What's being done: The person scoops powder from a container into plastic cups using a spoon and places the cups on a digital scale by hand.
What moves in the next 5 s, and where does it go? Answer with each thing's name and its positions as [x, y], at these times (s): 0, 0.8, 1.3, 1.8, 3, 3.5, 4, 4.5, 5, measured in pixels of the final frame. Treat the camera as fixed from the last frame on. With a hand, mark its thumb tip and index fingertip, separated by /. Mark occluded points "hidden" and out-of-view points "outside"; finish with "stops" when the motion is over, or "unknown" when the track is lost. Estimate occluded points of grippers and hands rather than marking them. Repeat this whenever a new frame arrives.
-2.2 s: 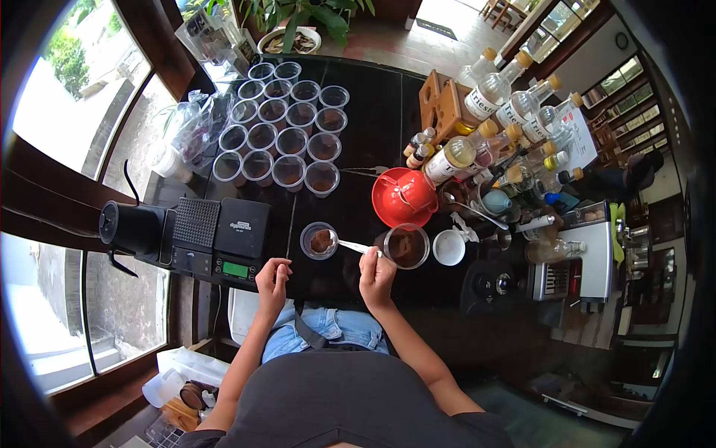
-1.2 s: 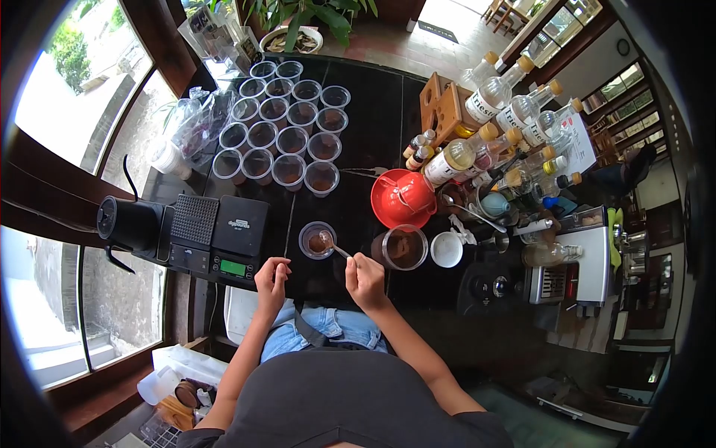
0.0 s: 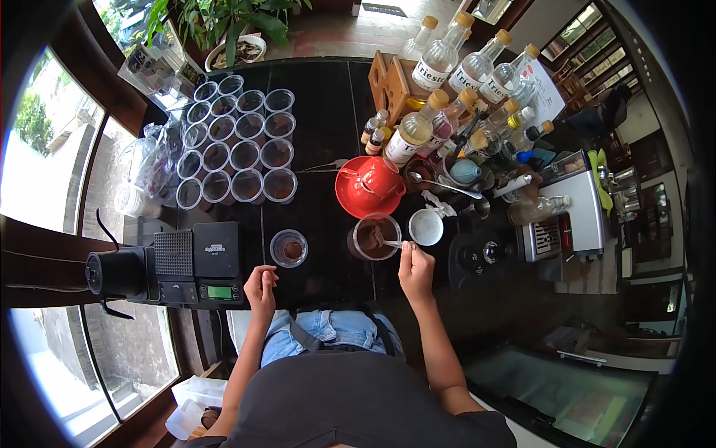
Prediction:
metal spoon: [392, 243] [401, 245] [401, 244] [398, 244] [344, 237] [393, 242] [391, 244] [405, 241] [404, 243]
right hand: [405, 242]/[405, 256] [434, 248]/[422, 269] [431, 247]/[418, 266] [429, 247]/[417, 267] [370, 245]/[366, 263] [406, 241]/[408, 256] [408, 242]/[405, 261] [439, 246]/[426, 265] [437, 248]/[423, 267]

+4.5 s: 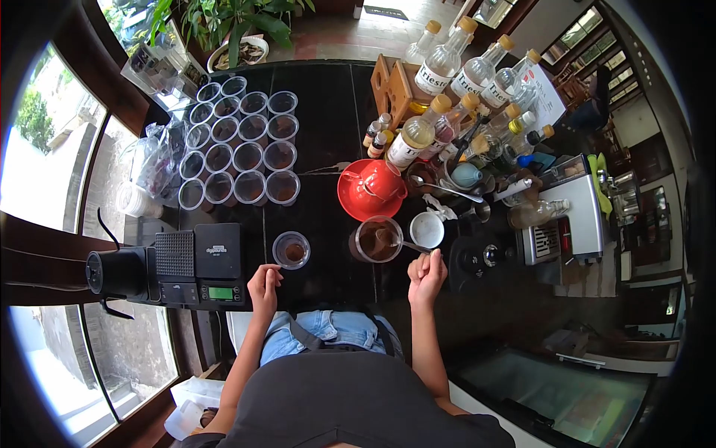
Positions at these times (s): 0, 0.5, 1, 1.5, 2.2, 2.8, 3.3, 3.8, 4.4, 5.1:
metal spoon: [407, 244] [406, 246] [406, 243] [405, 241] [392, 237] [307, 252] [393, 230] [392, 245] [401, 245] [406, 241]
right hand: [441, 249]/[428, 268] [438, 251]/[425, 269] [438, 248]/[426, 267] [435, 244]/[423, 263] [427, 238]/[414, 261] [313, 256]/[324, 265] [420, 238]/[410, 261] [404, 245]/[405, 257] [422, 246]/[415, 267] [438, 245]/[427, 266]

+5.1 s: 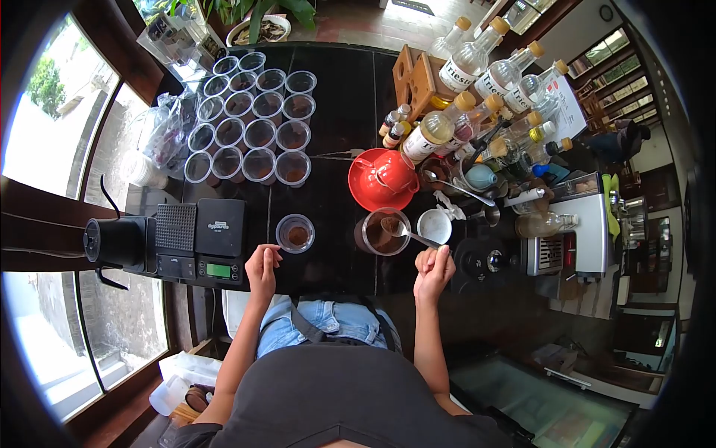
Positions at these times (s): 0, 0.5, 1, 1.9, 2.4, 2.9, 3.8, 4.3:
metal spoon: [414, 236] [344, 230] [325, 230] [399, 240] [399, 240] [399, 240] [400, 240] [408, 238]
left hand: [268, 247]/[278, 249] [263, 252]/[275, 253] [261, 258]/[265, 254] [312, 249]/[277, 210] [301, 267]/[264, 223] [287, 275]/[245, 237] [293, 260]/[260, 219] [296, 259]/[265, 220]
right hand: [446, 245]/[432, 264] [377, 231]/[370, 257] [342, 228]/[345, 246] [369, 268]/[390, 278] [293, 251]/[299, 217] [285, 249]/[295, 217] [405, 248]/[414, 264] [431, 239]/[421, 255]

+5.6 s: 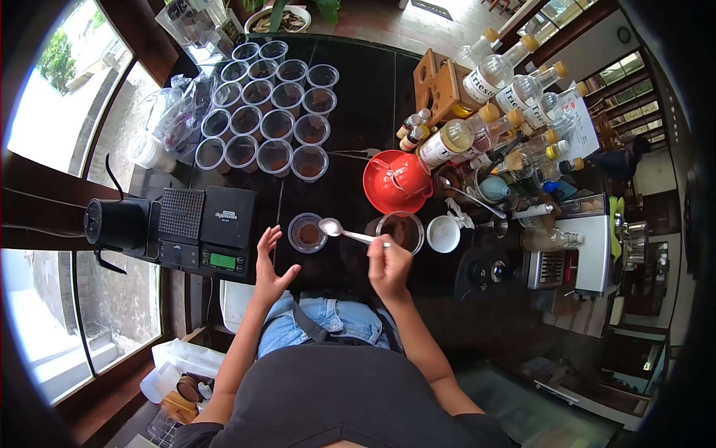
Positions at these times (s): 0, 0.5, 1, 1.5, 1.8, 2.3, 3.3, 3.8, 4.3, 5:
metal spoon: [351, 234] [416, 244] [416, 243] [404, 240] [338, 236] [359, 235] [411, 246] stops
left hand: [301, 265]/[269, 226] [308, 263]/[279, 222] [305, 263]/[276, 222] [309, 263]/[280, 221] [301, 266]/[272, 225] [304, 265]/[274, 224] [315, 270]/[290, 224] [298, 277]/[288, 233] [283, 275]/[272, 235] unknown
right hand: [374, 238]/[375, 254] [438, 246]/[433, 260] [441, 247]/[432, 262] [443, 244]/[428, 268] [357, 237]/[361, 251] [398, 235]/[387, 260] [352, 291]/[365, 267] [301, 250]/[312, 215] [308, 240]/[322, 215] [303, 238]/[317, 211]

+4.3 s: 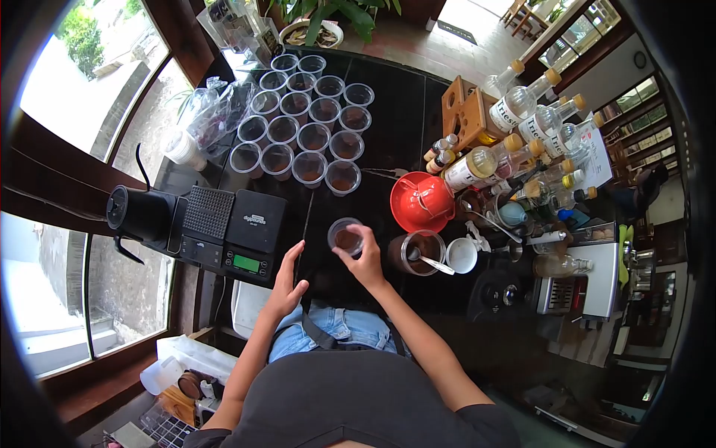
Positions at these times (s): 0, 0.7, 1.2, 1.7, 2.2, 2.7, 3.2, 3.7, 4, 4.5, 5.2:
clear plastic cup with brown powder: [346, 237] [345, 237] [343, 241] [320, 236] [238, 211] stops
right hand: [335, 250]/[351, 228] [331, 248]/[346, 223] [329, 255]/[344, 227] [307, 254]/[320, 221] [234, 229]/[235, 197] [235, 231]/[235, 200] [269, 253]/[275, 210] [333, 268]/[333, 266] [334, 263]/[332, 264] [343, 261]/[340, 262] [432, 274]/[423, 269]

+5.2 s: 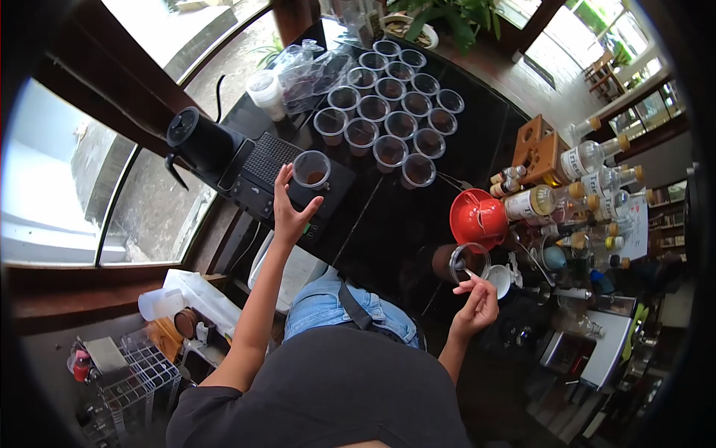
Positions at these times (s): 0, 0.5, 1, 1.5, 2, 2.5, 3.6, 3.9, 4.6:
metal spoon: [470, 274] [477, 277] [496, 275] [461, 248] [461, 244] [502, 287] [475, 276] stops
clear plastic cup with brown powder: [311, 170] [314, 173] [396, 226] [442, 237] [445, 230] [427, 214] [361, 211] [336, 185] [309, 172]
left hand: [322, 198]/[287, 164] [333, 184]/[303, 155] [402, 245]/[395, 201] [440, 254]/[452, 214] [442, 246]/[456, 206] [431, 236]/[429, 186] [354, 252]/[303, 198] [287, 257]/[229, 230] [287, 306]/[255, 295]
right hand: [480, 284]/[473, 277] [473, 286]/[494, 283] [508, 293]/[507, 283] [474, 270]/[475, 259] [477, 265]/[475, 253] [516, 314]/[510, 302] [348, 237]/[365, 194] [326, 210]/[340, 170] [301, 194]/[313, 157]

